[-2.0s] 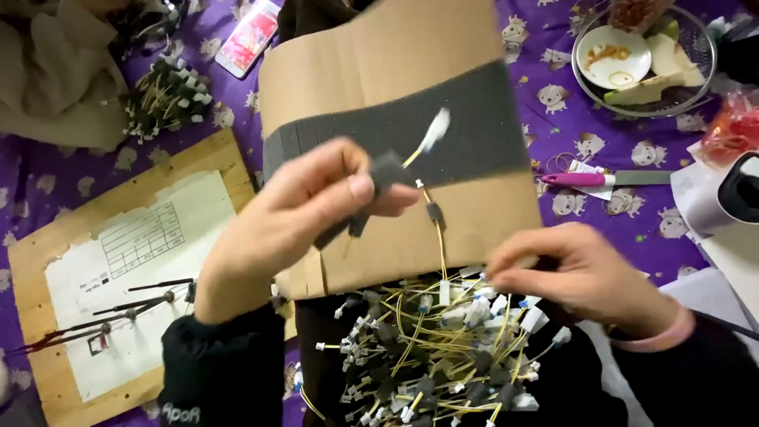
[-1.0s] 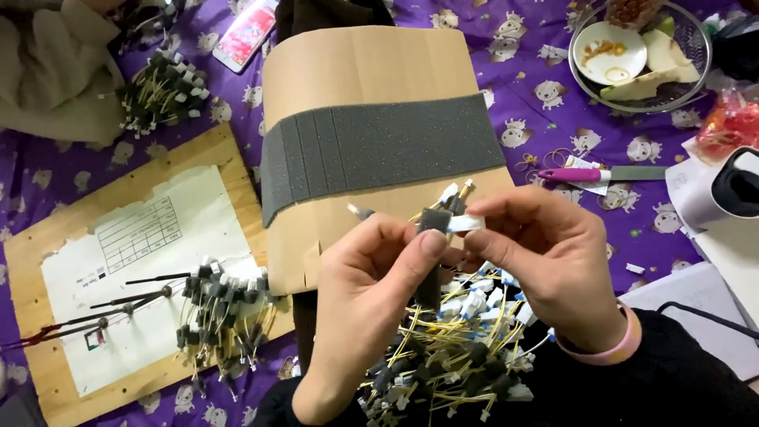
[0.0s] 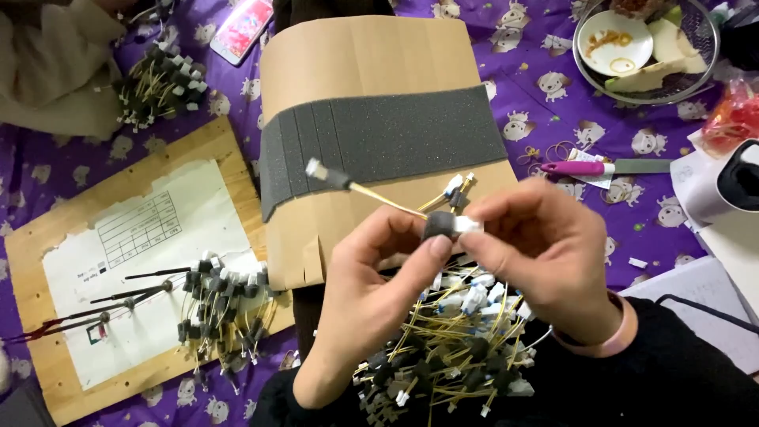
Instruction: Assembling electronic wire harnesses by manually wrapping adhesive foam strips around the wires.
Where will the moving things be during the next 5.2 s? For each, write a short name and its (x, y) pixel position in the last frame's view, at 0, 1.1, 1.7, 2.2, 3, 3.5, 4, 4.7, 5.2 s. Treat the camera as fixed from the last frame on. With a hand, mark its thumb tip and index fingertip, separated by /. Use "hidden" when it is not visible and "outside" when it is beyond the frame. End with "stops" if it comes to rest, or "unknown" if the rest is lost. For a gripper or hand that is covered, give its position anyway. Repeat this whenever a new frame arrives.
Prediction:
bundle of foam-wrapped wire harnesses: (225, 308) (225, 308) (225, 308) (225, 308) (225, 308) (225, 308) (225, 308) (225, 308) (206, 288)
gray foam strip: (440, 227) (445, 222) (441, 217) (447, 228) (444, 247) (456, 255) (457, 259) hidden hidden
yellow wire with white connectors: (397, 208) (405, 274) (453, 253) (455, 246) (420, 269) (450, 262) (422, 272) (352, 250) hidden
yellow wire with white connectors: (433, 202) (433, 202) (433, 202) (433, 202) (433, 202) (433, 202) (433, 202) (433, 202) (409, 201)
left hand: (444, 252)/(442, 245) (428, 224)/(416, 166) (436, 241)/(412, 134) (449, 270)/(430, 167) (451, 288)/(459, 248) (442, 258)/(455, 247) (458, 290)/(459, 238) (346, 266)/(338, 247) (262, 304)/(166, 277)
right hand: (471, 248)/(478, 220) (466, 279)/(462, 278) (475, 262)/(487, 238) (468, 260)/(474, 234) (473, 277)/(474, 246) (475, 282)/(481, 252) (485, 261)/(486, 242) (429, 270)/(405, 241) (435, 190)/(425, 178)

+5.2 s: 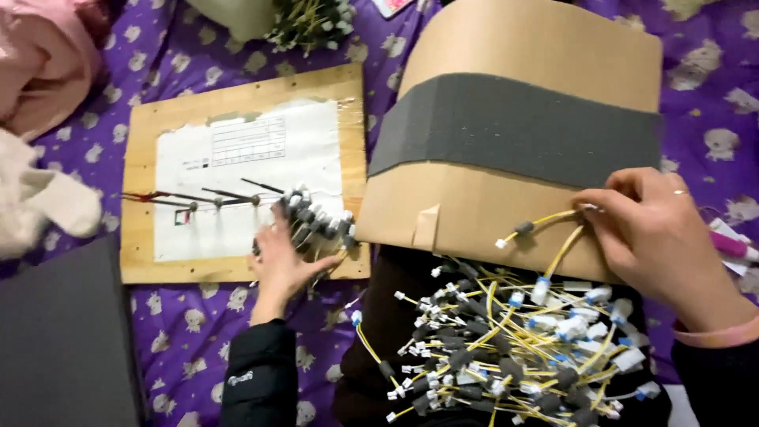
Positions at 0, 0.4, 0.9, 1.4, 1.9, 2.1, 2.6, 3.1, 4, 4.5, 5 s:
bundle of foam-wrapped wire harnesses: (311, 228) (314, 231) (289, 228) (171, 284) (193, 274) stops
yellow wire with white connectors: (550, 219) (559, 248) (557, 214) (595, 256) (478, 255) (479, 266) (474, 278) (471, 287) (516, 311) (499, 178) (492, 192)
gray foam strip: hidden hidden hidden hidden hidden (496, 117) (493, 111) (491, 125) (523, 156) (525, 246) (539, 255)
left hand: (342, 260)/(271, 203) (310, 266)/(292, 220) (283, 247)/(259, 218) (194, 291)/(125, 285) (481, 165)/(493, 130) (487, 136)/(483, 136) (485, 117)/(486, 116) (481, 150)/(478, 148) (508, 140)/(518, 132) (541, 223)/(542, 237) (557, 226)/(558, 234)
right hand: (589, 219)/(582, 203) (591, 230)/(588, 219) (596, 216)/(591, 200) (677, 231)/(654, 204) (545, 219)/(524, 211) (539, 227)/(519, 214) (529, 234)/(504, 204) (519, 241)/(493, 202) (533, 275)/(513, 177) (591, 218)/(566, 198) (607, 225)/(593, 218)

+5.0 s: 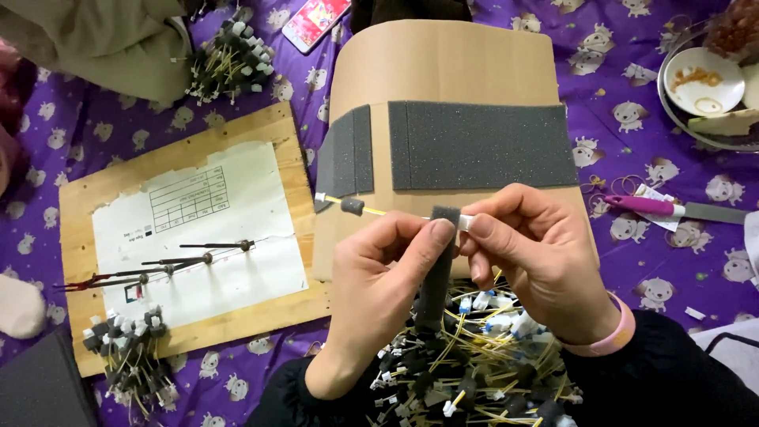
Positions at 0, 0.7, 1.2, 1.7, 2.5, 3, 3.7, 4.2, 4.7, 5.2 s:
yellow wire with white connectors: (382, 213) (382, 217) (403, 243) (452, 239) (422, 260) (427, 257) (432, 267) (453, 261) (286, 251) (281, 267)
gray foam strip: (438, 263) (444, 230) (443, 208) (434, 203) (453, 240) (448, 245) (461, 257) (462, 256) (385, 261) (330, 265)
yellow wire with white connectors: (527, 219) (527, 219) (527, 219) (527, 219) (527, 219) (527, 219) (527, 219) (527, 219) (497, 256) (474, 226)
left hand: (440, 235)/(449, 240) (448, 252)/(447, 224) (443, 228)/(418, 216) (442, 223)/(447, 214) (468, 276)/(473, 247) (463, 280)/(471, 251) (462, 283)/(466, 251) (451, 265)/(449, 261) (288, 244)/(275, 231) (367, 176)/(357, 154)
right hand: (485, 225)/(474, 220) (481, 234)/(467, 231) (471, 268)/(466, 241) (474, 255)/(470, 229) (491, 264)/(487, 228) (487, 277)/(482, 232) (487, 278)/(485, 254) (469, 260)/(463, 257) (512, 249)/(495, 245) (476, 242)/(450, 224)

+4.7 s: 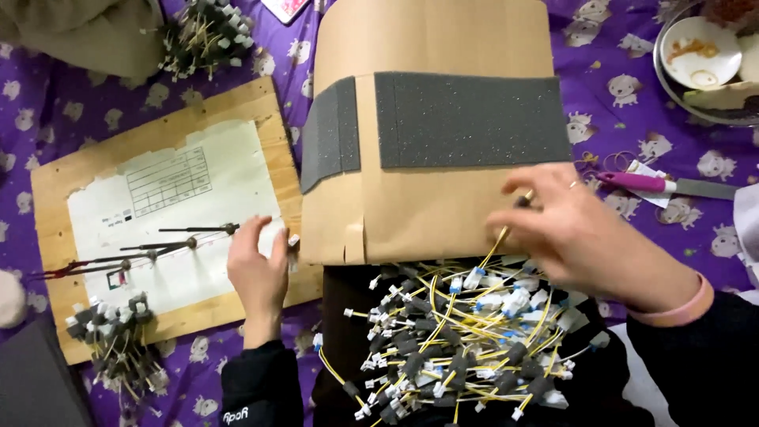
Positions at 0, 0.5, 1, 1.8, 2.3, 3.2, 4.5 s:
yellow wire with white connectors: (280, 241) (275, 257) (270, 277) stops
gray foam strip: (383, 249) (329, 252) (288, 254) stops
yellow wire with white connectors: (496, 243) (472, 213) (475, 169) (490, 231) (535, 185) (422, 173) (408, 200)
gray foam strip: (349, 123) (342, 121) (195, 91) hidden hidden hidden (489, 253)
left hand: (282, 234)/(268, 221) (361, 162)/(351, 139) (185, 109)/(197, 82) (425, 199)/(413, 200) (415, 233)/(422, 226) (432, 230)/(429, 226) (469, 244)/(470, 197)
right hand: (511, 235)/(493, 232) (474, 230)/(447, 211) (479, 198)/(467, 133) (506, 258)/(472, 247) (522, 211)/(501, 192) (498, 218)/(498, 198) (502, 249)/(511, 224)

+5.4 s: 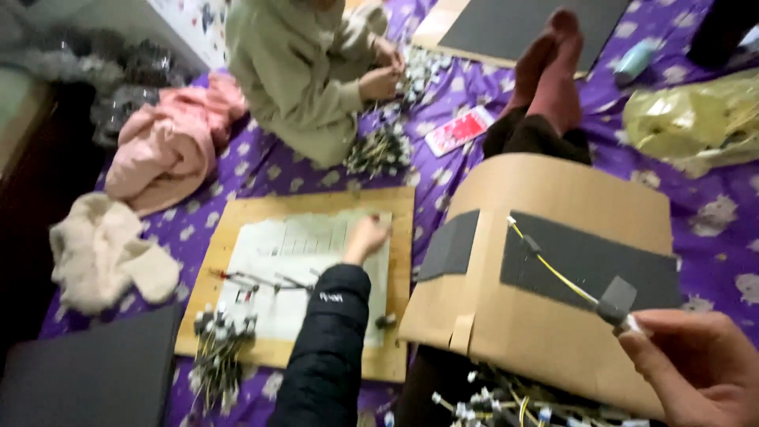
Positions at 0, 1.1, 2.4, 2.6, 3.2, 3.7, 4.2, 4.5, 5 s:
yellow wire with white connectors: (567, 281) (567, 277) (657, 343) (625, 337) (618, 343) (619, 349) (581, 334) (593, 337) (628, 346)
gray foam strip: (614, 301) (614, 301) (669, 313) (685, 340) (661, 334) (661, 352) (625, 330) (636, 334) (659, 343)
left hand: (389, 227)/(376, 220) (283, 226)/(278, 225) (631, 329)/(630, 318) (653, 367)/(666, 313) (629, 367)/(644, 344) (610, 369)/(646, 338) (601, 367)/(606, 332) (609, 368)/(617, 337) (621, 373)/(623, 342)
right hand: (631, 348)/(645, 329) (640, 327)/(653, 307) (639, 370)/(639, 345) (645, 364)/(649, 337) (646, 372)/(650, 343) (640, 378)/(650, 353) (621, 373)/(622, 340) (624, 381)/(632, 343) (639, 374)/(643, 351)

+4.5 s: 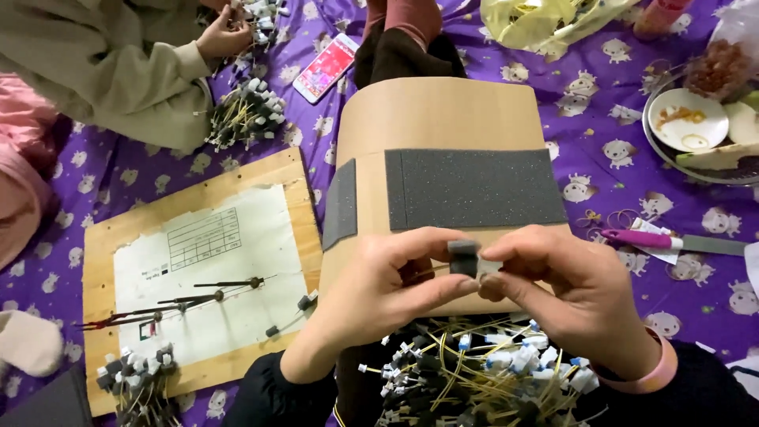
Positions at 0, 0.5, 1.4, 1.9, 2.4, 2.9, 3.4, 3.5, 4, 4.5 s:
yellow wire with white connectors: (429, 272) (457, 272) (448, 294) (421, 297) (263, 290) (271, 316) stops
gray foam strip: (463, 257) (475, 263) (468, 290) (455, 292) (275, 268) (280, 282) (287, 299) stops
gray foam strip: (395, 190) (395, 190) (395, 190) (395, 190) (395, 190) (395, 190) (395, 190) (395, 190) (392, 177) (438, 238)
yellow wire with white connectors: hidden hidden hidden hidden hidden hidden hidden hidden (459, 298) (474, 287)
left hand: (466, 289)/(473, 254) (476, 291)/(477, 258) (455, 276)/(457, 276) (456, 303)/(447, 285) (276, 290)/(279, 285) (391, 323)/(398, 310) (442, 320)/(452, 312) (420, 274)/(436, 263) (378, 196)/(372, 194) (460, 262)/(469, 227)
right hand: (493, 290)/(492, 253) (498, 282)/(497, 260) (491, 298)/(489, 266) (475, 288)/(462, 281) (468, 277)/(444, 242) (533, 315)/(521, 310) (505, 321)/(506, 309) (507, 323)/(511, 317) (488, 264)/(468, 272) (470, 296)/(444, 290)

